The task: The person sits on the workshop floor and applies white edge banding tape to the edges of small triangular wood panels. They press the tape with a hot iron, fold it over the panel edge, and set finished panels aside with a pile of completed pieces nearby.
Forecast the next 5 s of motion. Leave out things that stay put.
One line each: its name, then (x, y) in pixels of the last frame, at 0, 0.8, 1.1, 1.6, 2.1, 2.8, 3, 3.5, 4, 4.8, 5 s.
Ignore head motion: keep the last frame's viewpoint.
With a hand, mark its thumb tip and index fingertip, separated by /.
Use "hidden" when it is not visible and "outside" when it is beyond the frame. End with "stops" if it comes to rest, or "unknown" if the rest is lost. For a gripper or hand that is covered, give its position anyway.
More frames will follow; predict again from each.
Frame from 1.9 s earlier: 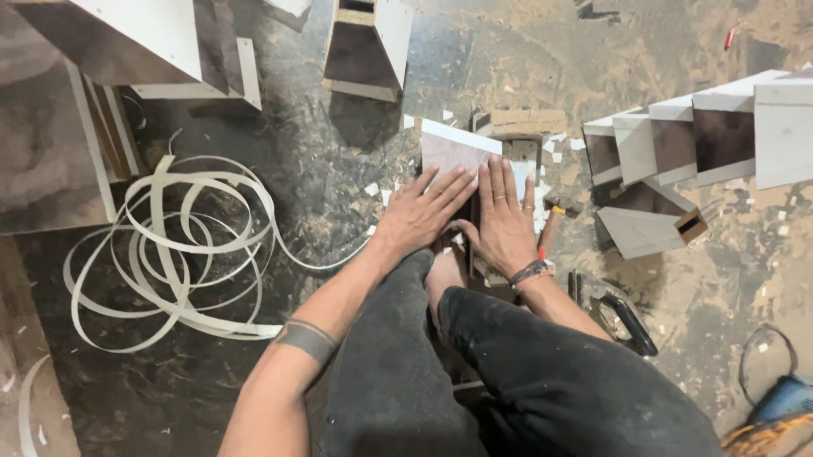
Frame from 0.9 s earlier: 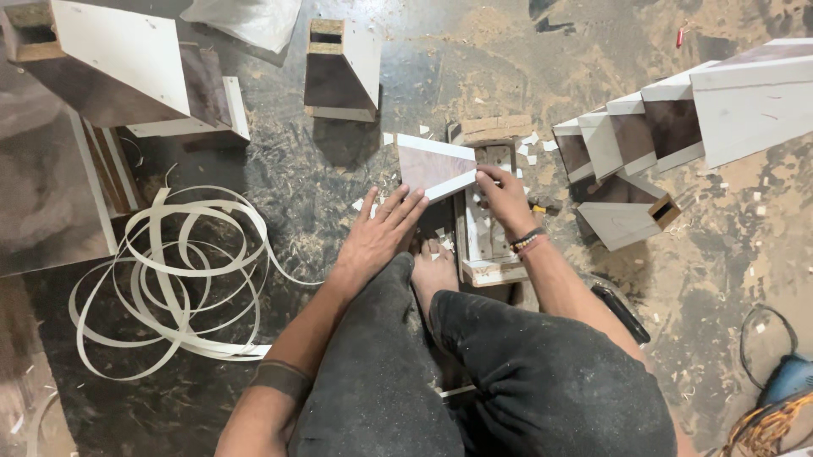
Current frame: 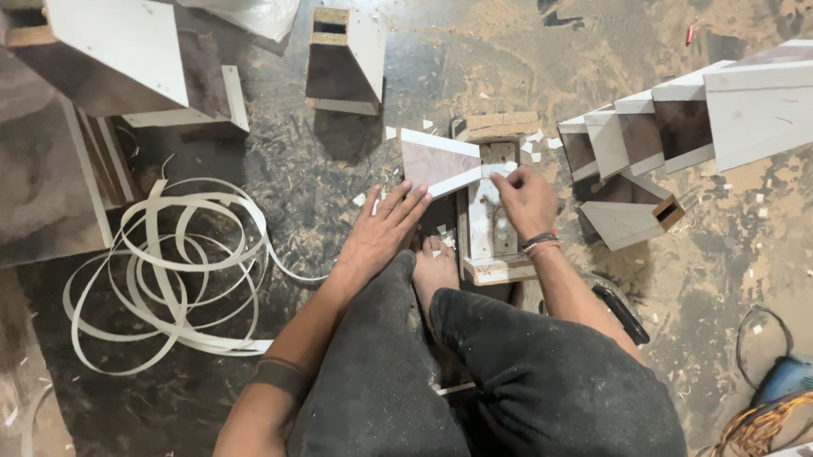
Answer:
white tapered wooden box piece: (438, 163) (441, 170) (439, 184) (442, 181) (442, 184) (440, 190) stops
coil of white edge banding tape: (171, 273) (171, 273) (171, 273) (171, 273) (171, 278) (194, 276) (198, 268) (210, 252) (212, 232) (209, 241) (212, 234)
left hand: (410, 231)/(425, 195) (410, 218)/(407, 192) (410, 190)/(411, 161) (331, 208)/(330, 192) (307, 249)/(309, 242) (387, 231)/(381, 218) (393, 222)/(391, 206) (400, 200)/(403, 183) (403, 172)/(413, 157) (402, 179)/(418, 162) (404, 181)/(426, 162)
right hand: (497, 175)/(509, 182) (481, 166)/(477, 175) (478, 184)/(476, 182) (475, 186)/(479, 177) (475, 189)/(486, 178) (449, 239)/(439, 238) (468, 230)/(449, 248) (484, 198)/(483, 207) (472, 208)/(484, 172) (491, 184)/(495, 161) (471, 184)/(474, 168)

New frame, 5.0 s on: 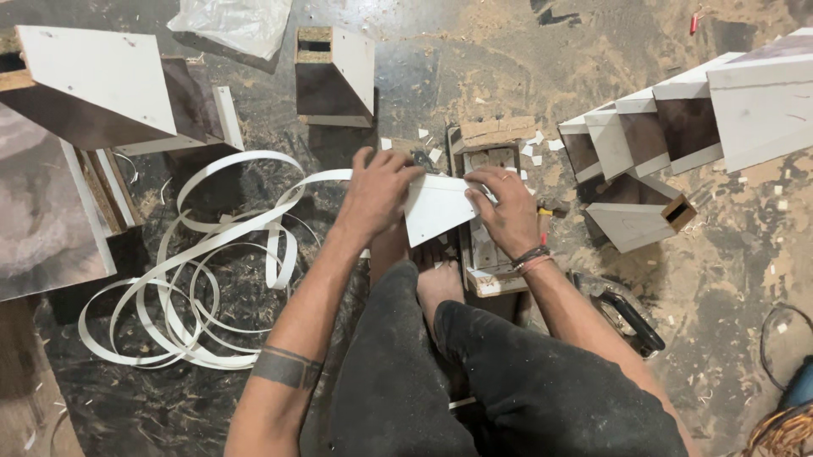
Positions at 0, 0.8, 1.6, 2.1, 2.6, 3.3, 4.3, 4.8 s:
white tapered wooden box piece: (438, 206) (443, 209) (448, 206) (452, 205) (452, 203) (430, 208) (416, 217) (416, 217)
coil of white edge banding tape: (201, 264) (210, 265) (193, 275) (183, 289) (190, 308) (183, 292) (191, 286) (204, 281)
clothes iron with black handle: (619, 317) (619, 317) (607, 309) (498, 234) (479, 229) (420, 226) (395, 227) (388, 215)
left hand: (401, 193)/(422, 172) (426, 185)/(438, 180) (424, 182)/(439, 179) (439, 179)/(447, 177) (449, 162)/(454, 173) (419, 177)/(412, 159) (372, 220)/(368, 204) (403, 171)/(400, 168)
right hand: (469, 193)/(471, 176) (473, 196)/(474, 181) (618, 278)/(623, 286) (529, 185)/(540, 182) (529, 169)/(552, 183) (473, 172)/(492, 169) (433, 157)/(457, 174) (432, 146)/(456, 175)

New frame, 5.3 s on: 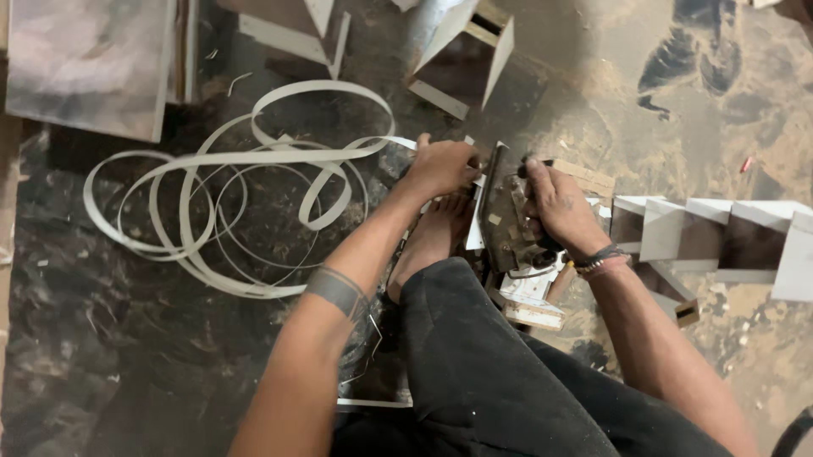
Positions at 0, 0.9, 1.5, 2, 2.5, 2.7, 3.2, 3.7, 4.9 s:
white tapered wooden box piece: (476, 222) (476, 222) (476, 222) (476, 215) (497, 218) (508, 223) (502, 222) (497, 219) (483, 223)
clothes iron with black handle: (518, 213) (518, 215) (518, 215) (529, 218) (569, 246) (590, 288) (589, 372) (617, 382) (617, 382)
left hand: (475, 175)/(470, 170) (481, 173)/(474, 173) (435, 189)/(445, 168) (469, 178)/(472, 167) (482, 185)/(486, 174) (482, 185)/(486, 173) (480, 193)/(482, 176) (480, 196)/(480, 175) (472, 180)/(474, 174)
right hand: (532, 161)/(529, 197) (528, 160)/(529, 190) (521, 163)/(526, 188) (531, 174)/(522, 194) (570, 212)/(574, 220) (592, 266)/(593, 272) (585, 355)/(587, 362) (530, 221)/(534, 211) (480, 152)/(478, 158)

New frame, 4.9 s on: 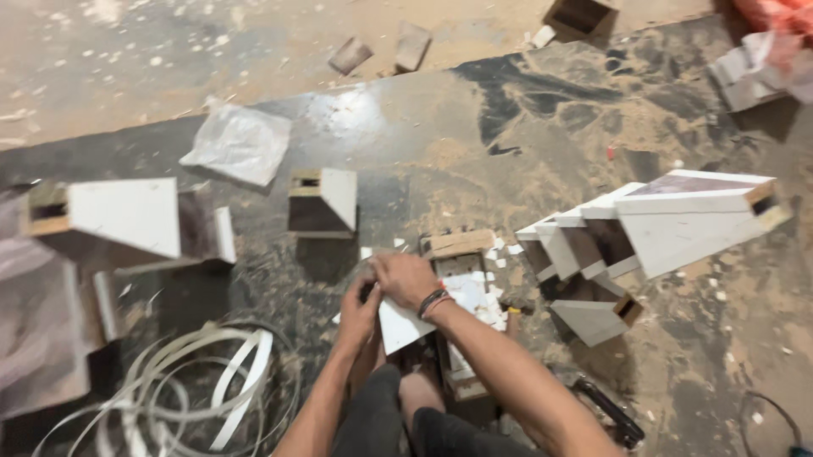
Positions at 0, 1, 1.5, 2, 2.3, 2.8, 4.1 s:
white tapered wooden box piece: (404, 320) (416, 313) (412, 314) (412, 313) (402, 329) (403, 313) (417, 306)
left hand: (383, 284)/(384, 277) (385, 285)/(386, 280) (381, 285)/(383, 279) (373, 279)/(377, 278) (377, 286)/(380, 280) (368, 284)/(370, 280) (364, 321)/(357, 302)
right hand: (372, 263)/(378, 264) (466, 262)/(460, 276) (455, 294)/(463, 295) (459, 285)/(464, 275) (377, 288)/(384, 272) (442, 269)/(438, 254) (495, 277)/(495, 277)

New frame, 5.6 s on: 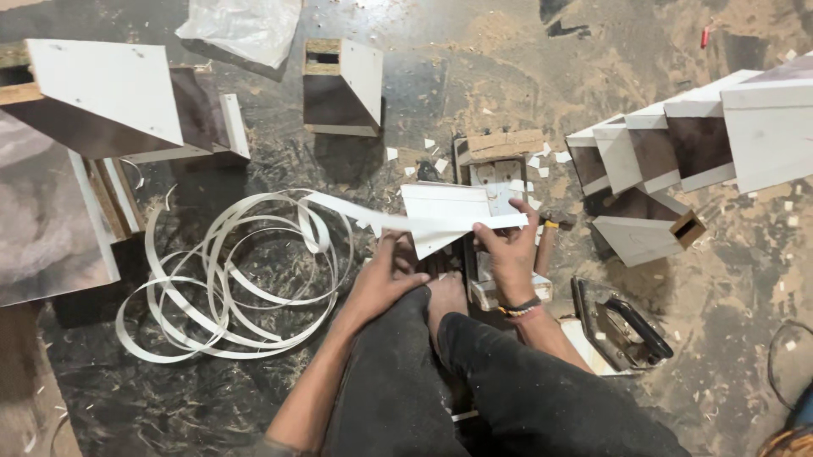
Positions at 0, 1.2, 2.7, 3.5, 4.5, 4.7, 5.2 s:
white tapered wooden box piece: (445, 213) (441, 186) (447, 184) (442, 184) (436, 187) stops
coil of white edge banding tape: (239, 275) (230, 278) (230, 282) (226, 282) stops
clothes iron with black handle: (622, 326) (622, 326) (622, 316) (517, 238) (490, 238) (512, 230) (461, 245)
left hand: (422, 276)/(405, 230) (436, 226)/(446, 209) (437, 226)/(445, 217) (436, 223)/(441, 218) (419, 229)/(422, 228) stops
right hand: (482, 227)/(501, 211) (478, 209)/(495, 188) (629, 303)/(637, 297) (520, 212)/(540, 202) (491, 208)/(512, 199) (516, 202)/(537, 193) (458, 214)/(483, 207)

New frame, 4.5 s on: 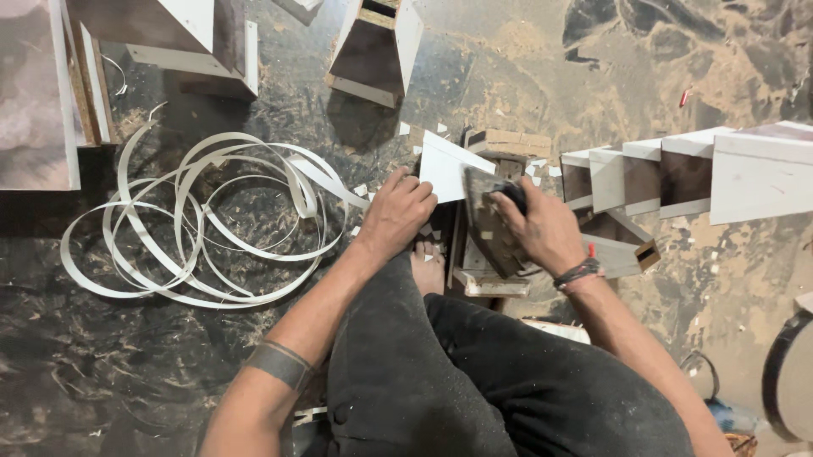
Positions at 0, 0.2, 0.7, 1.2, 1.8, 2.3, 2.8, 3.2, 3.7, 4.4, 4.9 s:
clothes iron with black handle: (500, 222) (518, 220) (474, 223) (463, 221) (450, 221) (454, 221) (455, 224) (455, 224) (473, 224) (563, 283) (571, 341)
left hand: (423, 205)/(426, 204) (422, 204)/(425, 204) (419, 205)/(425, 202) (411, 200)/(407, 196) (414, 201)/(409, 196) (403, 213)/(408, 190) (379, 212)/(382, 187) (413, 217)/(413, 204) (420, 213)/(410, 208) (431, 216)/(428, 203) (447, 202)/(451, 193)
right hand: (498, 198)/(516, 195) (519, 198)/(536, 195) (468, 196)/(489, 196) (456, 191)/(476, 196) (449, 185)/(468, 191) (445, 187)/(465, 197) (444, 189)/(468, 199) (445, 190)/(470, 201) (464, 198)/(484, 197) (568, 266)/(571, 279) (570, 312)/(586, 304)

